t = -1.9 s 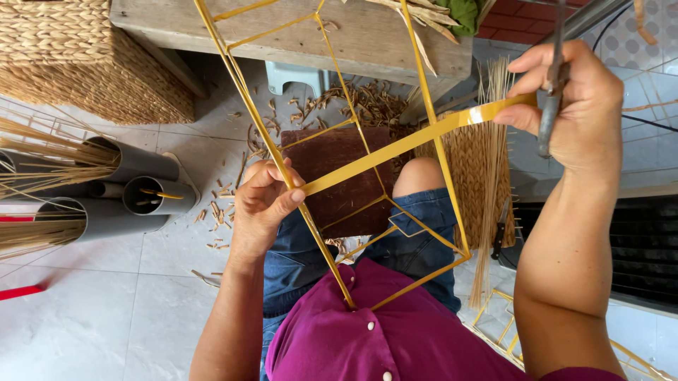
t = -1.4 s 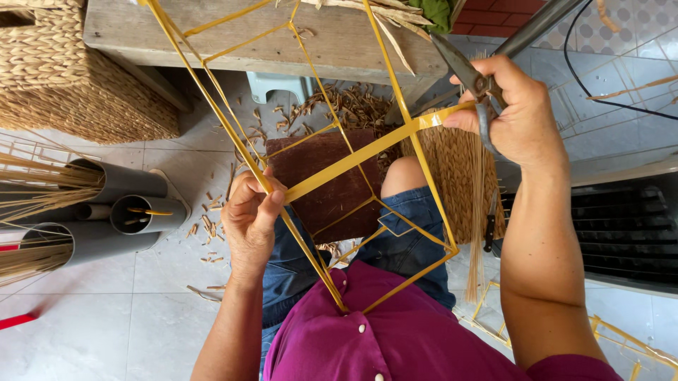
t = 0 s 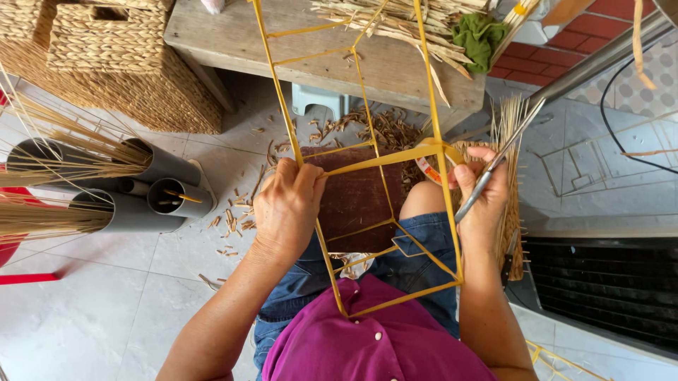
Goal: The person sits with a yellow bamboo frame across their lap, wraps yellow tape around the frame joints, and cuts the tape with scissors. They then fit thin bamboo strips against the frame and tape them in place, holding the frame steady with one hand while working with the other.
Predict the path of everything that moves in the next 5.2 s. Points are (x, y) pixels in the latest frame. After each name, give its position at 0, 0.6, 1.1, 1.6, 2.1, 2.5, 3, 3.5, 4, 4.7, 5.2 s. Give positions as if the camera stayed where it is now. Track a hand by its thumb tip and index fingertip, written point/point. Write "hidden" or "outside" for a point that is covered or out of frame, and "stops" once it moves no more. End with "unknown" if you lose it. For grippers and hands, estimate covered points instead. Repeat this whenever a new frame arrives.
yellow box-shaped frame: (360, 143) (361, 141) (364, 143) (366, 135) (362, 128) (357, 127) (357, 132) (353, 133) (369, 137) (346, 139) (362, 136)
roll of yellow tape: (438, 162) (450, 171) (448, 169) (445, 152) (463, 137) (459, 124) (474, 120) (473, 118) (431, 28) (253, 184) (385, 205)
metal scissors: (496, 161) (486, 172) (493, 173) (489, 150) (511, 126) (514, 160) (458, 192) (450, 185) (479, 133) (447, 134) (482, 235)
left hand: (323, 176)/(315, 176) (423, 163)/(424, 158) (423, 161)/(423, 155) (433, 148)/(425, 136) (442, 142)/(449, 131) (435, 139)/(442, 121) (442, 138)/(447, 123) (443, 136)/(451, 123) (422, 78)/(417, 68) (268, 212)/(264, 206) (371, 245)/(365, 233)
right hand: (458, 168)/(471, 152) (455, 174)/(467, 160) (459, 176)/(470, 160) (458, 159)/(468, 141) (469, 140)/(494, 115) (474, 178)/(495, 146) (456, 211)/(439, 184) (443, 191)/(428, 176) (452, 150)/(468, 133) (421, 152)/(431, 119) (461, 250)/(458, 225)

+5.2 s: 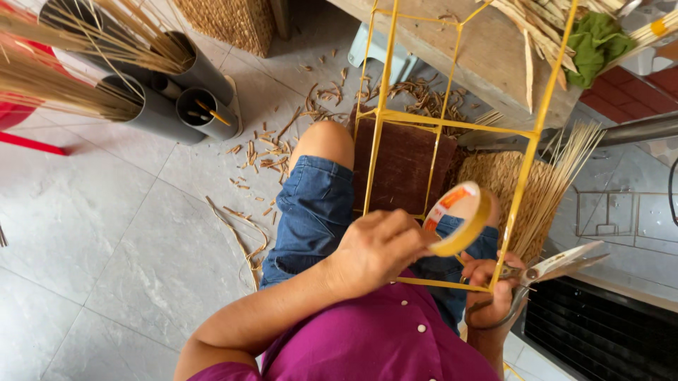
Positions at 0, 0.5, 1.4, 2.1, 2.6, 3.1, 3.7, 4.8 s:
yellow box-shaped frame: (450, 127) (430, 115) (470, 130) (445, 145) (458, 161) (437, 154) (434, 149) (451, 122)
roll of yellow tape: (458, 219) (429, 229) (411, 194) (194, 18) (266, 27) (282, 47) (295, 42) (446, 227)
metal scissors: (532, 275) (565, 278) (633, 294) outside outside (622, 147) (575, 228) (501, 235)
left hand: (424, 255)/(424, 242) (404, 266)/(407, 254) (399, 250)/(402, 242) (226, 76)/(217, 70) (266, 50)/(265, 43) (289, 64)/(287, 66) (304, 54)/(300, 52) (422, 255)/(437, 220)
right hand: (504, 283)/(506, 254) (515, 266)/(531, 244) (568, 278)/(597, 261) (638, 302)/(673, 285) outside (616, 116)/(616, 115) (559, 214)/(566, 210) (472, 234)/(477, 210)

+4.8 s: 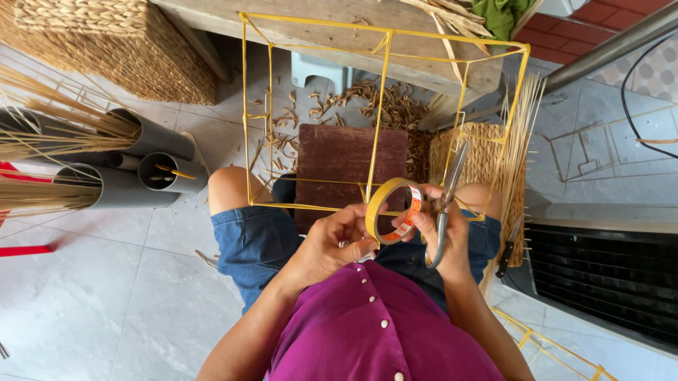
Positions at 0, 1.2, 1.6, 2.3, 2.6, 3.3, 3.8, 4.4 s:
yellow box-shaped frame: (376, 122) (376, 122) (376, 122) (376, 122) (376, 122) (364, 114) (367, 108) (370, 108)
roll of yellow tape: (394, 211) (313, 205) (309, 187) (292, 180) (273, 185) (175, 17) outside outside
metal scissors: (445, 203) (416, 210) (421, 209) (416, 199) (414, 203) (490, 193) (477, 170) (481, 183)
left hand: (375, 244)/(381, 207) (353, 224)/(357, 199) (353, 241)/(356, 219) (363, 224)/(361, 205) (346, 213)/(344, 198) outside/(194, 1) outside (231, 84)/(242, 79)
right hand: (418, 210)/(420, 186) (403, 216)/(397, 197) (410, 210)/(411, 191) (406, 215)/(420, 194) (403, 218)/(421, 195) (468, 189)/(491, 181) (457, 167)/(471, 159) (461, 180)/(476, 173)

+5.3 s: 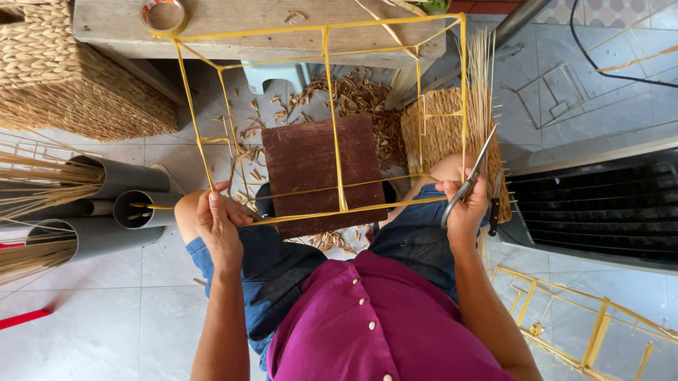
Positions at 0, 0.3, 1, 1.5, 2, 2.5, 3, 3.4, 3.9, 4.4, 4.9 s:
yellow box-shaped frame: (331, 122) (329, 127) (330, 120) (342, 125) (351, 123) (352, 122) (352, 123) (352, 118) (348, 118) (344, 121) (348, 126)
metal scissors: (469, 180) (466, 187) (390, 143) (357, 49) (313, 7) (337, 21) stops
thin pale fiber strip: (388, 30) (388, 30) (388, 30) (388, 30) (388, 30) outside outside outside (402, 75) (471, 174) (472, 169)
left hand: (212, 192)/(229, 184) (221, 199)/(228, 183) (225, 195)/(225, 185) (223, 190)/(228, 184) (229, 174)/(233, 168) (231, 168)/(234, 160) (233, 168)/(234, 159) (232, 169)/(232, 159) (225, 182)/(227, 169) (232, 203)/(233, 189) (233, 212)/(231, 191)
right hand: (446, 182)/(461, 168) (449, 185)/(465, 170) (383, 156)/(392, 128) (348, 53)/(355, 28) outside outside outside outside (412, 90)/(403, 82) (468, 170)/(467, 163) (467, 182)/(467, 173)

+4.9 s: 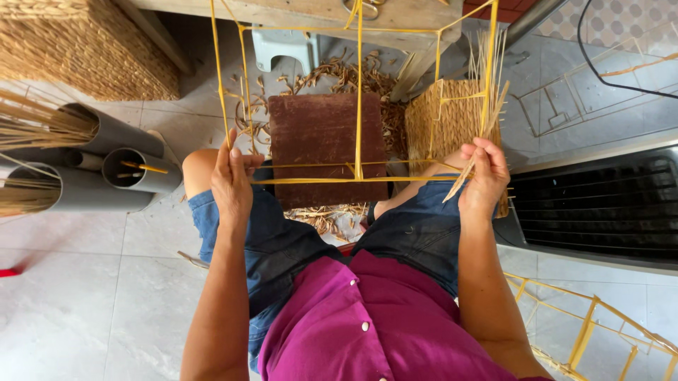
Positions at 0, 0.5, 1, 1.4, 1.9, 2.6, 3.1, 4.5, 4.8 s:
yellow box-shaped frame: (358, 90) (359, 104) (341, 129) (354, 112) (399, 97) (353, 125) (343, 124) (351, 122) (351, 122)
thin pale fiber strip: (479, 146) (482, 170) (478, 183) (535, 162) (627, 203) (571, 145) (515, 164) (388, 200) (400, 248)
dark red wooden stool: (327, 149) (327, 149) (327, 149) (327, 149) (337, 140) (325, 126) (335, 139) (343, 147) (343, 147)
left hand: (233, 146)/(233, 126) (231, 157)/(243, 146) (221, 196)/(226, 180) (175, 175)/(205, 153) (286, 150)/(285, 164) (290, 147)/(298, 152) (327, 185)/(331, 173) (365, 219)/(377, 203) (367, 224)/(378, 222)
right hand: (480, 142)/(480, 133) (486, 162)/(487, 154) (480, 177)/(479, 167) (532, 190)/(529, 195) (619, 222)/(603, 241) (567, 208)/(571, 209) (505, 169)/(504, 158) (420, 261)/(407, 241) (404, 250)/(397, 228)

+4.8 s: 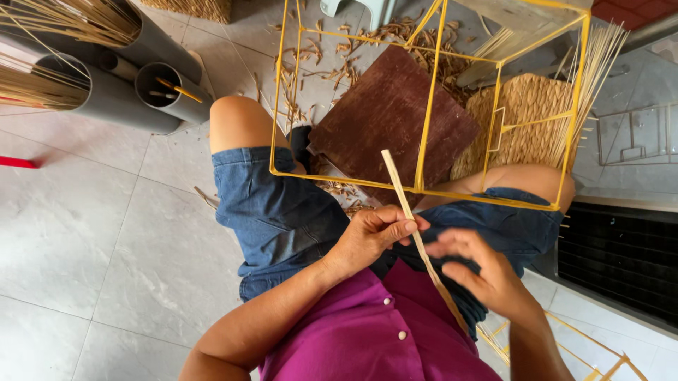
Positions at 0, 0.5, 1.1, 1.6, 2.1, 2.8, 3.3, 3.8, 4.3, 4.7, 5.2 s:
yellow box-shaped frame: (427, 95) (427, 95) (427, 95) (427, 95) (420, 103) (414, 87) (415, 92) (415, 89) (415, 86) stops
thin pale fiber strip: (422, 249) (408, 249) (340, 205) (342, 212) (280, 221) (312, 194) (320, 187) (328, 181) (323, 186) (358, 221) (353, 216)
left hand: (413, 226)/(425, 226) (306, 201)/(312, 194) (253, 155)/(262, 147) (248, 159)/(259, 161) (265, 168)/(259, 163) (264, 171)/(258, 165) (268, 170)/(262, 168) (270, 170)/(263, 167) (263, 167)/(258, 154) (267, 172)/(265, 162) (252, 165)/(253, 163)
right hand: (445, 266)/(442, 238) (391, 234)/(382, 237) (325, 194)/(320, 196) (323, 200)/(320, 206) (280, 234)/(290, 230) (291, 133)/(271, 150) (304, 126)/(280, 138) (310, 120)/(286, 134) (308, 125)/(290, 145) (333, 209)/(337, 226) (338, 206)/(343, 223)

